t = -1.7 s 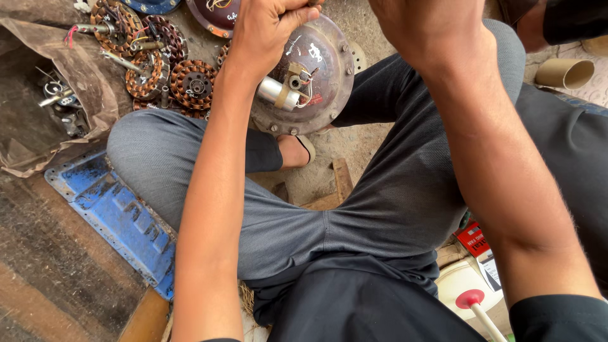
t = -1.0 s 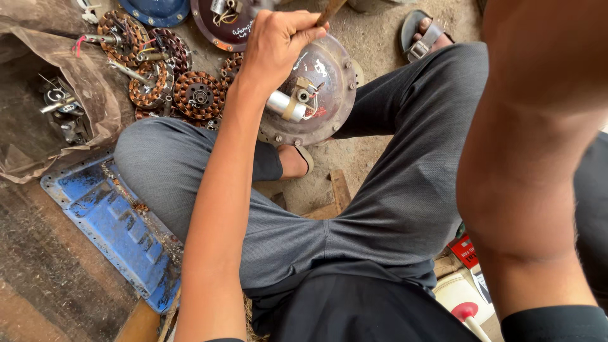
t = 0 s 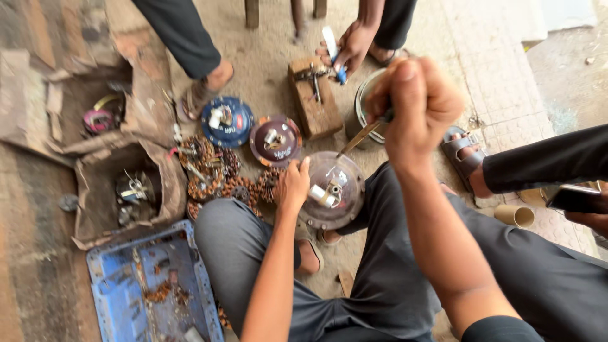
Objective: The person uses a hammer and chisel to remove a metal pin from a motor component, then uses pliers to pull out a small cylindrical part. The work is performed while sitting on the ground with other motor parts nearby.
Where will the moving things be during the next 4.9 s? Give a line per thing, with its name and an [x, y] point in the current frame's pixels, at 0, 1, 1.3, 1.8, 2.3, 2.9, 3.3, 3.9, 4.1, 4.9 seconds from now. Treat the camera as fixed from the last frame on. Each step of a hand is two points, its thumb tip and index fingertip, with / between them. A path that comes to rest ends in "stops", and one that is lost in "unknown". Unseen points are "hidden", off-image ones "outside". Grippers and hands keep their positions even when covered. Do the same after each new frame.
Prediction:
long yellow screwdriver with green handle: [371, 128] [371, 122] [371, 121] [375, 132] [374, 115] [381, 107] [368, 105] [379, 98] [376, 98] [328, 97]
left hand: [307, 159]/[298, 163] [304, 158]/[300, 166] [304, 158]/[299, 166] [356, 152]/[365, 129] [371, 146]/[361, 120] [366, 136]/[359, 132] [363, 134]/[361, 128] [363, 131]/[357, 123] [362, 132]/[361, 113] [340, 119]/[335, 117]
right hand: [414, 65]/[385, 99] [390, 139]/[400, 158] [367, 62]/[354, 77] [399, 65]/[384, 113] [355, 134]/[358, 118] [360, 128]/[362, 95] [364, 123]/[364, 93] [365, 114]/[368, 93] [376, 113]/[364, 89] [342, 158]/[335, 148]

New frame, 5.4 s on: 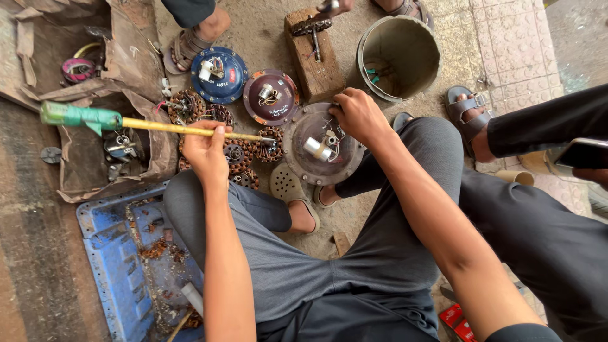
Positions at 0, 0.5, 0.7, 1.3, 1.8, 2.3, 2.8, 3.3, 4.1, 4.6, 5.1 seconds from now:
long yellow screwdriver with green handle: [160, 126] [153, 127] [155, 131] [164, 124] [177, 122] [195, 109] [489, 203] [454, 262] [451, 248] [418, 151] [410, 149]
left hand: [220, 123]/[213, 120] [218, 124]/[210, 122] [218, 127]/[208, 124] [224, 121]/[216, 120] [236, 124]/[229, 119] [278, 118]/[275, 108] [420, 191]/[434, 168] [436, 235]/[440, 224] [426, 231]/[436, 213] [405, 172]/[404, 146] [405, 168]/[404, 140]
right hand: [333, 111]/[335, 102] [341, 111]/[335, 103] [372, 86]/[364, 84] [353, 115]/[352, 114] [365, 113]/[366, 113] [363, 125]/[355, 97] [379, 197]/[377, 186] [371, 188]/[378, 185] [366, 196]/[370, 190] [355, 168]/[354, 152] [342, 171]/[347, 152]

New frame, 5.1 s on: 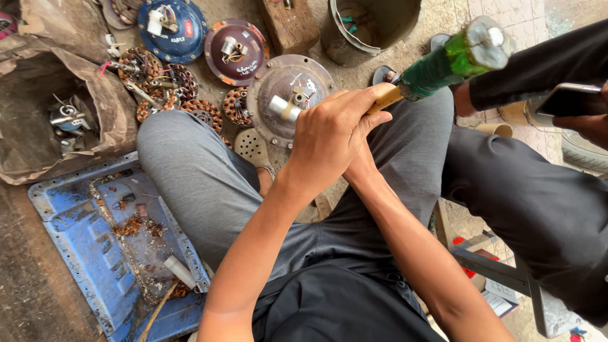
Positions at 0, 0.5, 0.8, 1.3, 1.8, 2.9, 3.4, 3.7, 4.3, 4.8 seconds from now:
long yellow screwdriver with green handle: [394, 97] [386, 116] [393, 152] [392, 140] [402, 111] [371, 130] [363, 115] [377, 122] [366, 121] [340, 127]
left hand: [391, 116]/[389, 83] [384, 132]/[381, 107] [307, 116]/[307, 77] [267, 76]/[264, 85] [264, 75]/[264, 86] [354, 141]/[350, 126] [359, 135]/[343, 121] [354, 133]/[350, 118] [351, 137]/[346, 118] [348, 135]/[340, 112]
right hand: [321, 131]/[325, 109] [508, 99]/[473, 66] [520, 167]/[428, 153] [508, 162]/[456, 189] [517, 120]/[456, 149] [348, 143]/[361, 129] [357, 136]/[360, 121] [358, 140]/[366, 123] [351, 139]/[351, 124] [348, 138]/[348, 125]

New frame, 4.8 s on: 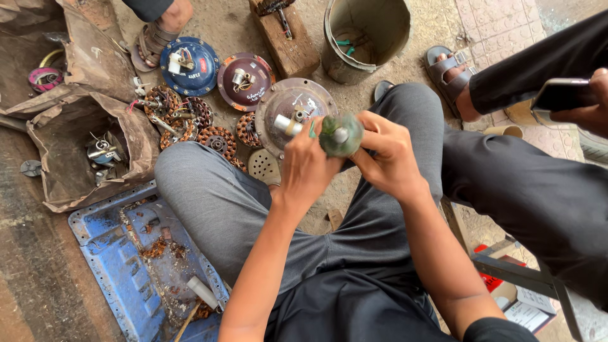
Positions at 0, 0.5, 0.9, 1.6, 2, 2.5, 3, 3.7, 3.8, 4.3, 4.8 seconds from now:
long yellow screwdriver with green handle: [334, 139] [280, 164] [121, 162] [124, 170] [110, 174] [58, 161] [243, 88] [251, 90] [253, 90] [255, 92] [259, 91]
left hand: [344, 146]/[334, 126] [315, 135]/[308, 142] [205, 127]/[196, 136] [162, 133]/[144, 129] [163, 132]/[145, 127] [193, 119]/[170, 107] [255, 111]/[248, 101] [254, 114]/[241, 102] stops
right hand: [342, 148]/[340, 136] [320, 153]/[333, 139] [331, 138]/[338, 135] [341, 100]/[340, 103] [361, 80]/[356, 81] [251, 126]/[235, 92] [262, 131]/[260, 124] [273, 125]/[273, 121] [272, 125]/[274, 122] [274, 124]/[276, 121] [275, 125]/[281, 124]

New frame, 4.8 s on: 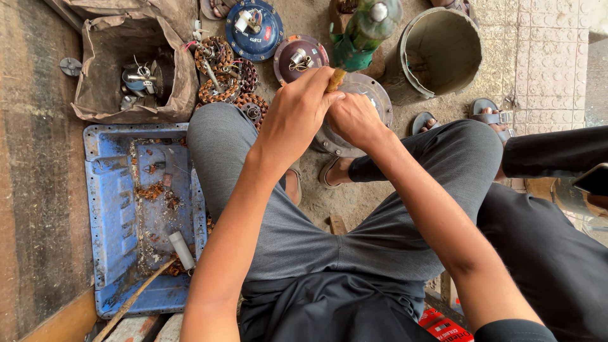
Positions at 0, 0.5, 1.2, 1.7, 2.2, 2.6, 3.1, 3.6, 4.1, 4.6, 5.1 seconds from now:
long yellow screwdriver with green handle: [339, 74] [343, 75] [331, 69] [310, 20] [318, 62] [365, 90] [326, 92] [350, 90] [330, 76] [346, 93] [159, 67]
left hand: [342, 94]/[333, 76] [343, 95]/[333, 79] [342, 68]/[337, 65] [347, 87]/[349, 80] [344, 85]/[343, 75] [330, 118]/[328, 108] [327, 117]/[322, 100] [332, 113]/[335, 97] [321, 107]/[324, 91] [331, 111]/[332, 104] [240, 56]/[226, 52]
right hand: [332, 114]/[337, 115] [333, 113]/[335, 111] [392, 19]/[365, 44] [362, 17]/[354, 78] [384, 81]/[347, 155] outside/[342, 64] [327, 111]/[328, 91] [327, 107]/[323, 53] [336, 98]/[320, 62] [330, 112]/[308, 51] [310, 125]/[315, 112]

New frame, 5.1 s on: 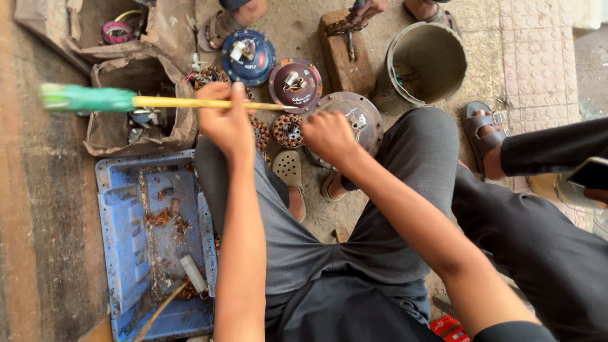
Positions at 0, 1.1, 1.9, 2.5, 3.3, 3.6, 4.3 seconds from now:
long yellow screwdriver with green handle: [166, 103] [179, 94] [187, 79] [325, 162] [437, 150] [437, 143] [382, 227]
left hand: [237, 85]/[225, 84] [215, 82]/[208, 79] [226, 70]/[223, 60] [333, 173]/[347, 163] [353, 127]/[355, 122] [350, 123]/[354, 117] [368, 144]/[367, 116]
right hand: [307, 140]/[311, 128] [403, 122]/[397, 124] [428, 137]/[423, 134] [365, 249]/[357, 232] [426, 232]/[418, 230] [424, 234]/[412, 240] [398, 293]/[395, 266]

